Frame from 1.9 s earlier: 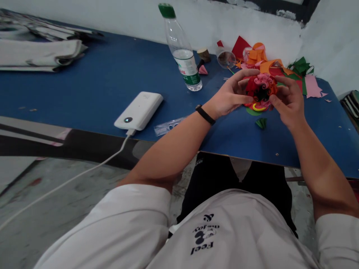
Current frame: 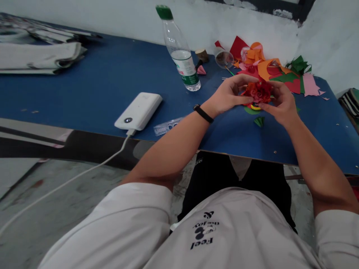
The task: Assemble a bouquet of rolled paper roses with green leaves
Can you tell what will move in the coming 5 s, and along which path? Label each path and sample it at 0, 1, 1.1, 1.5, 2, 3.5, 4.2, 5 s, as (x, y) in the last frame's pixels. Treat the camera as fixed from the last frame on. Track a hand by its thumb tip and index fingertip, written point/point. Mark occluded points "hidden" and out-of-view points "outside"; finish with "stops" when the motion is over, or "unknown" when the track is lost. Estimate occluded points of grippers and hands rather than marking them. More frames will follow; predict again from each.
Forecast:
left hand: (257, 98)/(257, 84) (255, 82)/(254, 82) (254, 81)/(254, 84) (252, 80)/(255, 90) (254, 83)/(253, 89) (252, 84)/(253, 82) (257, 95)/(252, 88) (255, 100)/(250, 81)
right hand: (256, 109)/(263, 84) (266, 96)/(264, 85) (265, 97)/(264, 85) (262, 97)/(263, 87) (262, 98)/(259, 90) (263, 101)/(263, 89) (259, 102)/(262, 91) (258, 104)/(263, 88)

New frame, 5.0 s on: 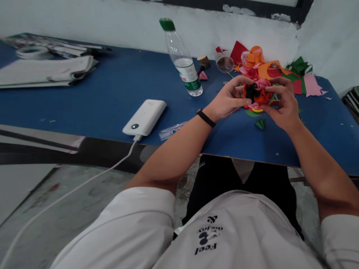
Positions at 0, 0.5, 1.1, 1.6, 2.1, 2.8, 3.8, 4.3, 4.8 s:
left hand: (255, 103)/(250, 85) (255, 101)/(250, 84) (253, 94)/(250, 90) (253, 108)/(254, 90) (253, 109)/(257, 85) (252, 112)/(257, 88) (252, 109)/(254, 94) (254, 108)/(251, 94) (254, 103)/(254, 93)
right hand: (259, 107)/(263, 90) (258, 106)/(263, 90) (265, 101)/(263, 90) (263, 102)/(260, 91) (265, 102)/(267, 88) (273, 97)/(266, 88) (266, 103)/(263, 90) (264, 103)/(263, 92) (268, 100)/(264, 89)

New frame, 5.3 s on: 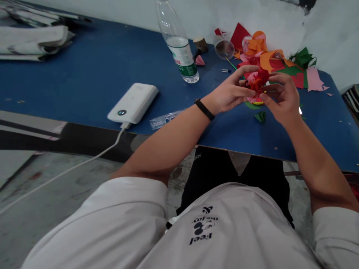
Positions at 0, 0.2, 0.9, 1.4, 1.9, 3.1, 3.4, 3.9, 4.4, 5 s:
bunch of red, pink and orange paper roses: (256, 84) (256, 86) (247, 89) (247, 89) (247, 90) (249, 89) (252, 89) (250, 91) (252, 94) (255, 94)
folded green paper cone: (260, 117) (260, 117) (260, 117) (260, 117) (260, 117) (260, 117) (264, 115) (266, 111) (263, 111) (261, 114)
left hand: (253, 96)/(259, 68) (255, 93)/(258, 69) (253, 84)/(249, 76) (252, 81)/(248, 78) (255, 81)/(249, 79) (256, 90)/(249, 77) (256, 85)/(251, 78) (256, 92)/(252, 78) (257, 94)/(251, 86) (256, 100)/(257, 82)

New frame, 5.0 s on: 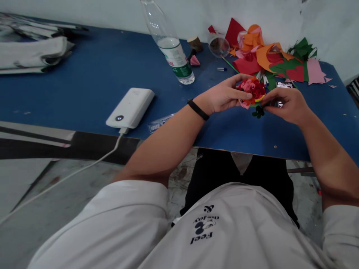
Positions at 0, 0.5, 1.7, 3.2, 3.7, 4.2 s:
bunch of red, pink and orange paper roses: (251, 91) (251, 88) (251, 102) (249, 113) (253, 111) (256, 110)
left hand: (253, 97)/(253, 78) (253, 95)/(254, 75) (259, 98)/(255, 92) unknown
right hand: (262, 109)/(260, 104) (260, 106)/(262, 107) (257, 97)/(261, 90) (252, 104)/(258, 103) (255, 101)/(258, 91) (255, 101)/(256, 93)

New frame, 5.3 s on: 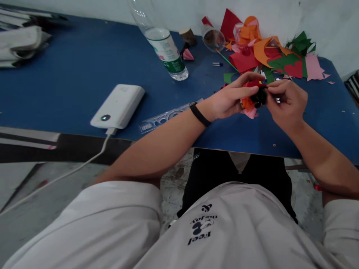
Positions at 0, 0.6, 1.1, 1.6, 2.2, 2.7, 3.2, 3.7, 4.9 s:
bunch of red, pink and orange paper roses: (251, 98) (250, 97) (250, 95) (249, 94) (253, 91) (252, 88) (253, 91) (247, 100) (249, 98)
folded green paper cone: (260, 97) (262, 97) (261, 93) (258, 95) (258, 102) (254, 100) (256, 101) (252, 104) (258, 100)
left hand: (263, 90)/(262, 85) (259, 115)/(260, 91) (260, 97)/(258, 83) (258, 83)/(257, 78) (256, 99)/(255, 81) (259, 92)/(253, 81) (258, 95)/(255, 79) (257, 87)/(246, 85) (261, 101)/(256, 86)
right hand: (266, 91)/(265, 94) (266, 92)/(259, 92) (264, 94)/(261, 94) (265, 96)/(261, 96) (262, 97)/(264, 96) (259, 98)/(258, 96) (260, 92)/(261, 91) (256, 98)/(254, 99) (261, 93)/(258, 90)

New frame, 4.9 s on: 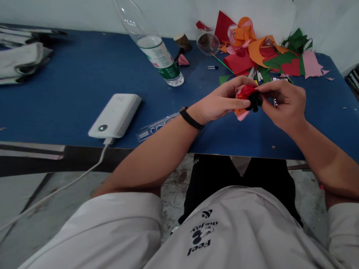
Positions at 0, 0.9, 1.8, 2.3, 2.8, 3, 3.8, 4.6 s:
bunch of red, pink and orange paper roses: (245, 100) (245, 103) (244, 107) (244, 100) (243, 97) (243, 98) stops
left hand: (256, 103)/(251, 87) (254, 100)/(251, 96) (257, 90)/(242, 98) (252, 120)/(254, 93) (252, 111)/(250, 94) (254, 108)/(247, 94) (252, 113)/(253, 94) (253, 116)/(253, 95)
right hand: (257, 94)/(254, 91) (257, 96)/(256, 94) (253, 98)/(249, 92) (253, 91)/(256, 88) (253, 96)/(257, 92) (252, 94)/(257, 92) (253, 97)/(253, 91) (252, 113)/(248, 97)

